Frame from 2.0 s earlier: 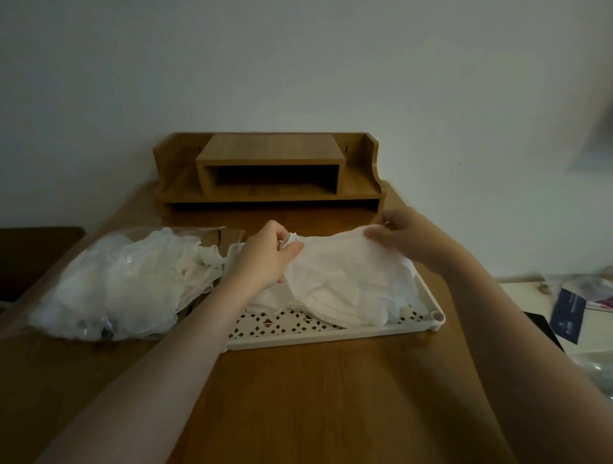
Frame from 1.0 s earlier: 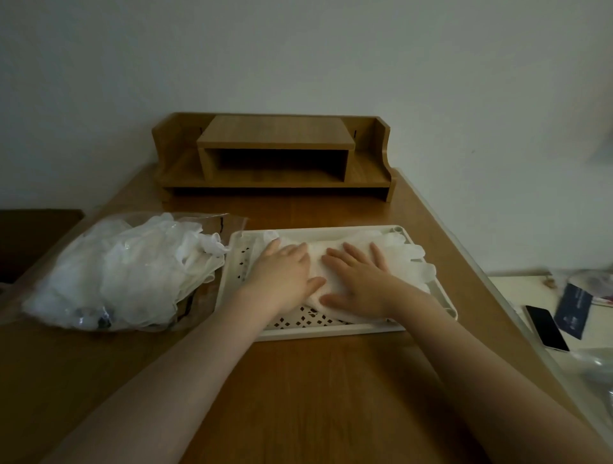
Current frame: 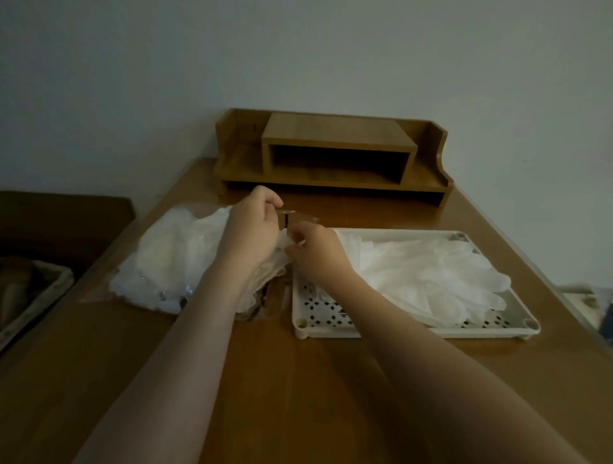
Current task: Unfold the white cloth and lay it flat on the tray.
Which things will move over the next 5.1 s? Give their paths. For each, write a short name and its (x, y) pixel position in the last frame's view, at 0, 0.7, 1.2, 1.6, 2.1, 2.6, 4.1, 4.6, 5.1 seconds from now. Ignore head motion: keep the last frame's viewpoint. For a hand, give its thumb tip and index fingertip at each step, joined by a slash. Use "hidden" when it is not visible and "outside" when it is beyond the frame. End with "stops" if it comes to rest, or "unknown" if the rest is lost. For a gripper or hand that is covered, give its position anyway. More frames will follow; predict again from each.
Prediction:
white disposable glove: hidden (310, 225) (307, 226) (348, 236) (365, 250) (393, 276) (413, 265) (421, 276) (410, 266)
left hand: (267, 198)/(282, 197) (284, 229)/(283, 228) (276, 230)/(273, 220) (311, 220)/(322, 204) (349, 227)/(367, 227) (398, 241)/(386, 244) (351, 198)/(362, 200) (376, 244)/(373, 251) (365, 236)/(363, 221)
right hand: (290, 243)/(285, 232) (338, 192)/(325, 209) (359, 187)/(346, 198) (412, 175)/(383, 177) (393, 186)/(401, 162) (397, 204)/(380, 201) (419, 233)/(412, 239) (425, 256)/(420, 262) (433, 246)/(435, 233)

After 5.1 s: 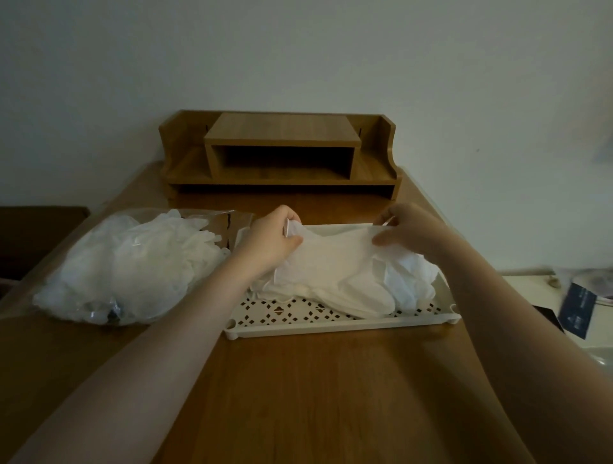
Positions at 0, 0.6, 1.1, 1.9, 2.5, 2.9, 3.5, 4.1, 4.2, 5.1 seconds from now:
white disposable glove: (345, 260) (347, 269) (335, 275) (265, 268) (265, 268) (265, 268) (265, 268) (265, 268) (265, 268) hidden
white disposable glove: hidden hidden hidden hidden (204, 237) (203, 234) (210, 239) (247, 210) (258, 213) (277, 255)
left hand: (302, 233)/(300, 218) (327, 275)/(313, 251) (314, 267)/(300, 244) (212, 222)/(229, 222) (212, 253)/(206, 253) (194, 215)/(201, 234) (228, 244)/(220, 253) (216, 247)/(216, 237) (212, 238)/(216, 239) (240, 162)/(256, 176)
right hand: (372, 239)/(374, 226) (324, 303)/(337, 243) (336, 304)/(353, 235) (225, 246)/(224, 247) (246, 207)/(240, 213) (257, 217)/(246, 221) (233, 216)/(239, 240) (314, 174)/(292, 170) (326, 174)/(308, 166) (301, 227)/(278, 181)

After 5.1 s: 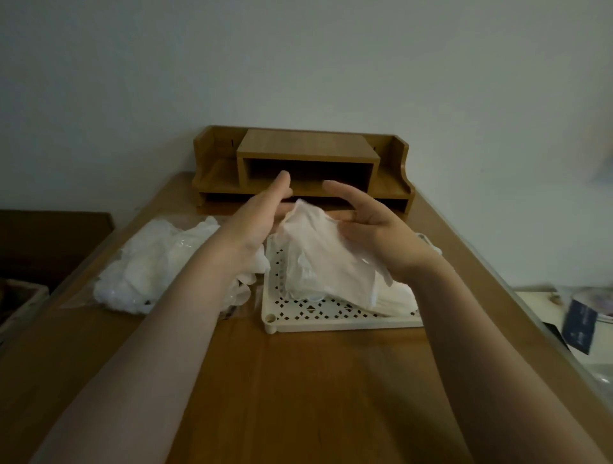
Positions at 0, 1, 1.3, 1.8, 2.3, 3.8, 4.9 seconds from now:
white disposable glove: (328, 251) (374, 268) (371, 266) (368, 271) (370, 268) (360, 272) (360, 272)
white disposable glove: hidden hidden hidden hidden hidden (260, 242) (317, 213)
left hand: (291, 171)/(295, 185) (306, 234)/(316, 227) (331, 241)/(326, 241) (321, 260)/(319, 235) (311, 259)/(312, 227) (263, 232)/(261, 221) (320, 192)/(307, 184)
right hand: (339, 230)/(319, 190) (405, 239)/(398, 235) (399, 230)/(396, 226) (413, 259)/(370, 241) (343, 290)/(341, 251) (270, 235)/(268, 219) (329, 194)/(319, 185)

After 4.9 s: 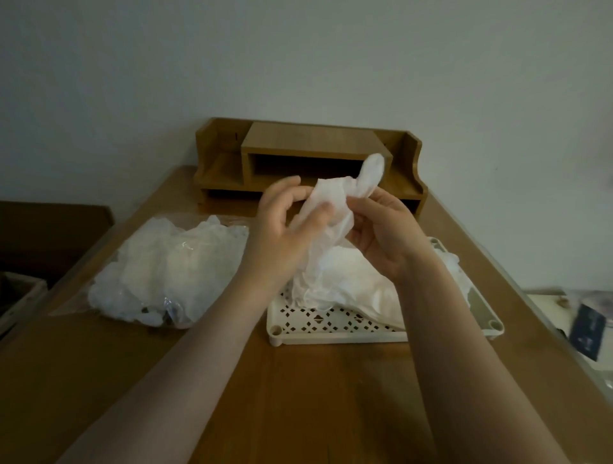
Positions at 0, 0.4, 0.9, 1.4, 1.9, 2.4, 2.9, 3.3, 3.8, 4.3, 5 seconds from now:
white disposable glove: (328, 218) (347, 226) (367, 272) (387, 246) (396, 216) (381, 279) (368, 278) (385, 286) stops
white disposable glove: hidden hidden hidden hidden hidden hidden hidden hidden hidden (256, 240) (281, 246)
left hand: (334, 198)/(319, 187) (330, 232)/(327, 221) (358, 213)/(375, 225) (329, 206)/(335, 204) (344, 206)/(347, 213) (336, 277)/(321, 293) (328, 296)/(309, 301) (260, 218)/(278, 214) (224, 217)/(243, 213) (246, 223)/(250, 229) (267, 249)/(265, 250)
right hand: (343, 198)/(331, 188) (373, 211)/(390, 163) (376, 229)/(347, 219) (415, 225)/(388, 225) (420, 212)/(408, 208) (412, 254)/(409, 295) (378, 302)/(410, 254) (303, 253)/(304, 240) (240, 246)/(246, 243) (284, 235)/(282, 234) (300, 215)/(292, 224)

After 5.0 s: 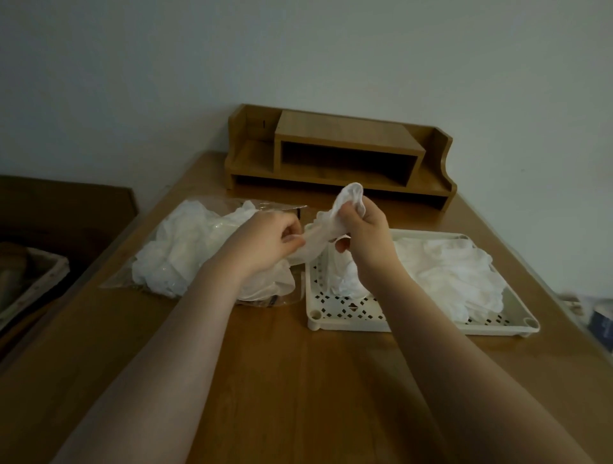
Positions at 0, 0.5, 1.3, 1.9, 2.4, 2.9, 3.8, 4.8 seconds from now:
white disposable glove: (321, 232) (372, 231) (465, 287) (462, 261) (486, 247) (456, 269) (437, 265) (422, 279)
left hand: (306, 236)/(302, 236) (312, 205)/(319, 201) (453, 221)/(453, 201) (401, 179)/(416, 174) (417, 214)/(399, 203) (399, 226)/(403, 231) (411, 259)/(410, 236) (318, 199)/(327, 199)
right hand: (342, 203)/(333, 212) (407, 174)/(412, 179) (422, 169)/(413, 210) (457, 194)/(401, 224) (454, 224)/(437, 243) (439, 250)/(442, 263) (386, 275)/(379, 249) (327, 246)/(319, 242)

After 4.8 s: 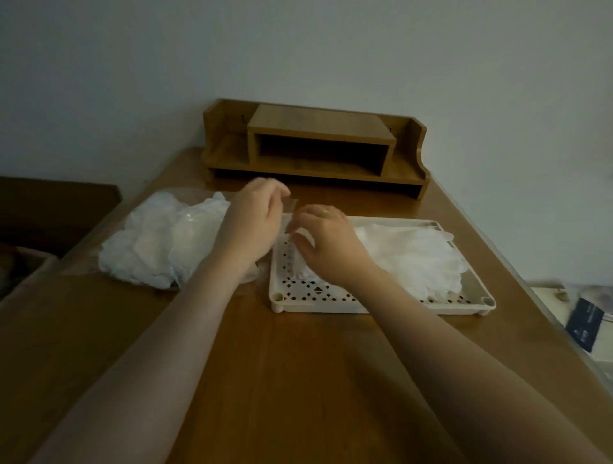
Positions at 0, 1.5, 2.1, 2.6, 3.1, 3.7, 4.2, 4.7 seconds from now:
white disposable glove: hidden (255, 212) (257, 218) (296, 224) (320, 213) (399, 219) (395, 248) (379, 258)
left hand: (277, 186)/(289, 186) (244, 169)/(254, 173) (270, 181)/(264, 203) (279, 243)/(247, 236) (274, 208)/(269, 205) (323, 199)/(338, 194) (357, 231)/(354, 216) (352, 255)/(349, 214)
right hand: (289, 231)/(284, 228) (239, 220)/(246, 240) (267, 188)/(266, 195) (320, 193)/(310, 197) (346, 169)/(341, 188) (426, 180)/(391, 197) (423, 234)/(426, 240) (382, 229)/(388, 201)

